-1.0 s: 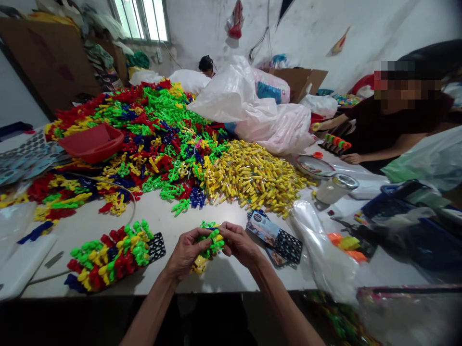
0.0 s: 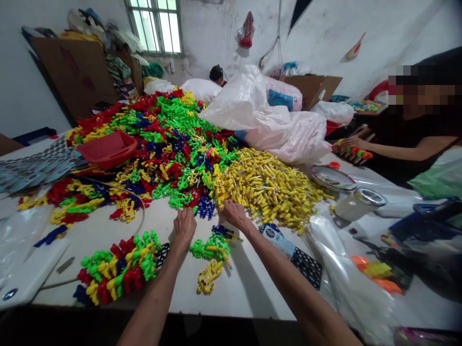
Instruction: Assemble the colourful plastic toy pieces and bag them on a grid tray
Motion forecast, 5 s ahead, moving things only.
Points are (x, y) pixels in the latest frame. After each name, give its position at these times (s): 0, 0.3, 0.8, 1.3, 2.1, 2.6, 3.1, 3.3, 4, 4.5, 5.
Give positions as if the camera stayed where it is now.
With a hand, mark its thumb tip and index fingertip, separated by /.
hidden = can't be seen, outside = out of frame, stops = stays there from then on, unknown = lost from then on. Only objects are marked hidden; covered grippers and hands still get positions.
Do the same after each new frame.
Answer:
green plastic toy piece: (191, 226) (191, 230) (198, 243) (202, 242) stops
dark blue plastic toy piece: hidden hidden hidden hidden (204, 204) (205, 219) (206, 240) (209, 244) (198, 263) (196, 287) (178, 272)
yellow toy handle: hidden (232, 218) (216, 249) (215, 250) (217, 244) (217, 244) hidden hidden hidden hidden hidden
yellow toy handle: hidden hidden hidden hidden hidden (231, 219) (218, 248) (225, 247) (212, 260) (212, 288) (196, 276)
left hand: (193, 219)/(195, 212) (202, 228)/(199, 229) (208, 237)/(202, 240) (209, 237)/(203, 243) (203, 207)/(200, 204) unknown
right hand: (229, 212)/(223, 208) (230, 222)/(229, 221) (217, 250)/(219, 247) (217, 256)/(220, 249) (228, 209)/(222, 208) (228, 218)/(229, 221) (213, 246)/(214, 240) (217, 251)/(217, 243) (218, 259)/(214, 259) (215, 286)/(219, 288) (202, 280)/(197, 280)

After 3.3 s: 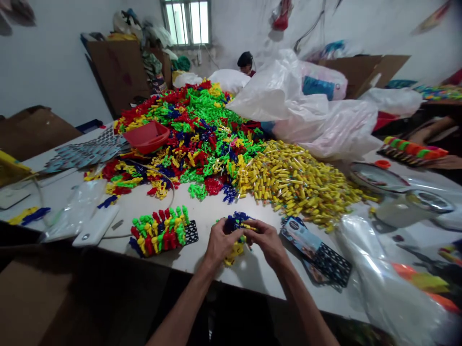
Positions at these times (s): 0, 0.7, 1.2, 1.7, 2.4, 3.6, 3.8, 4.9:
green plastic toy piece: (227, 225) (227, 225) (227, 225) (227, 225) (227, 225) (204, 225) hidden hidden
dark blue plastic toy piece: (234, 222) (224, 236) (222, 255) (207, 239) hidden (188, 223) hidden hidden
dark blue toy with yellow handle: (246, 218) (246, 218) (246, 218) (246, 218) (246, 218) (246, 218) (246, 218) (204, 205)
yellow toy handle: (249, 227) (236, 236) (235, 260) (220, 248) hidden hidden hidden hidden
left hand: (242, 230)/(237, 227) (230, 230)/(226, 230) (231, 254)/(228, 255) (214, 238)/(208, 224) (183, 228)/(189, 209) (185, 227)/(190, 218) stops
right hand: (241, 229)/(241, 224) (242, 235)/(238, 236) (238, 258)/(241, 261) (225, 252)/(221, 252) unknown

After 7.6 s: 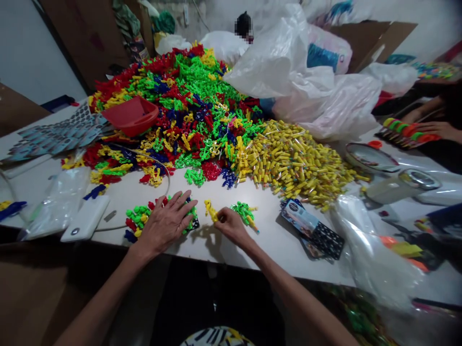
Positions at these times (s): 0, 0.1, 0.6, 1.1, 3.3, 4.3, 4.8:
black grid tray filled with colourful toys: (160, 222) (160, 222) (160, 222) (162, 222) (212, 222) stops
yellow plastic toy with handle: (211, 210) (203, 209) (194, 221) (169, 229) hidden hidden hidden
bundle of clear plastic bags: (372, 252) (372, 252) (372, 252) (372, 252) (418, 256) (351, 324) (360, 328)
left hand: (191, 216)/(198, 202) (191, 215)/(198, 201) (195, 219)/(200, 201) (135, 205)/(136, 190) unknown
right hand: (219, 223)/(218, 221) (206, 221)/(206, 217) (197, 228)/(196, 224) (201, 232)/(197, 201) (388, 242)/(399, 229) (327, 250)/(318, 246) (313, 274)/(312, 268)

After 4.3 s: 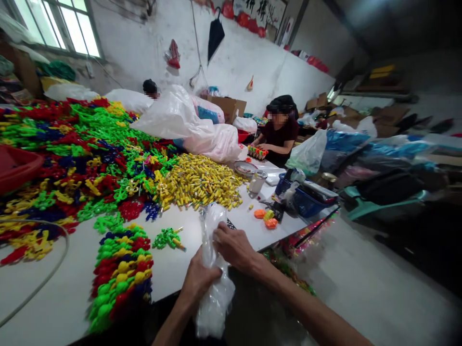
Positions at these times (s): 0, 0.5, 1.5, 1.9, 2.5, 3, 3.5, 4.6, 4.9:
bundle of clear plastic bags: (214, 272) (215, 270) (212, 277) (211, 280) (234, 257) (248, 249) (253, 232) (257, 229) (257, 229)
single clear plastic bag: hidden hidden hidden hidden (227, 221) (222, 214) (207, 222) (170, 247) (128, 252)
right hand: (221, 236)/(218, 237) (217, 260)/(217, 256) unknown

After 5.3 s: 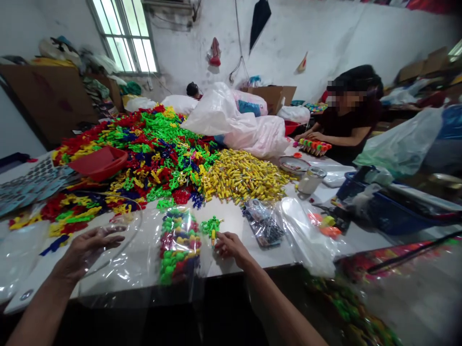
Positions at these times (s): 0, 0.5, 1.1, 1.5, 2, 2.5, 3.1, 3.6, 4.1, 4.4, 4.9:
black grid tray filled with colourful toys: (179, 246) (179, 246) (179, 246) (179, 246) (179, 246) (178, 251) (178, 269) (182, 281) (167, 294) (181, 291) (167, 297)
single clear plastic bag: (148, 258) (143, 271) (161, 225) (165, 203) (162, 160) (173, 212) (164, 224) (172, 233) (157, 245) (173, 256) (164, 254)
right hand: (216, 230)/(218, 239) (213, 246)/(212, 251) (181, 204)/(193, 208) (193, 197)/(196, 198) (188, 180)/(199, 185) (194, 231)/(197, 238) (189, 244)/(189, 246) (188, 261)/(185, 258) (188, 262)/(194, 265) (187, 264)/(193, 268) (185, 263)/(188, 271)

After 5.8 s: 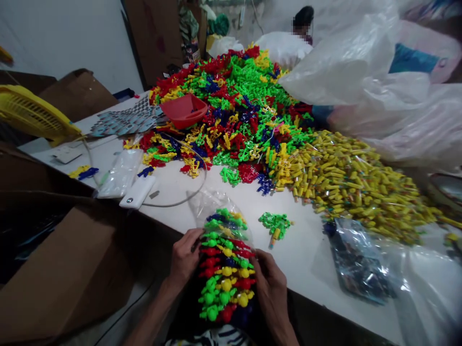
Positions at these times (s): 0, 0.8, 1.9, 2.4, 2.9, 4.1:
black grid tray filled with colourful toys: (227, 269) (220, 268) (231, 291) (245, 288) (251, 291) (238, 285)
single clear plastic bag: (219, 219) (214, 219) (226, 233) (231, 246) (235, 244) (240, 255)
left hand: (201, 239)/(206, 233) (195, 234)/(197, 232) (199, 296)/(207, 293) (196, 290)/(207, 293) unknown
right hand: (253, 258)/(249, 255) (249, 258)/(246, 259) (266, 319)/(256, 309) (278, 338)/(263, 329) (280, 328)/(274, 328) (262, 315)/(259, 327)

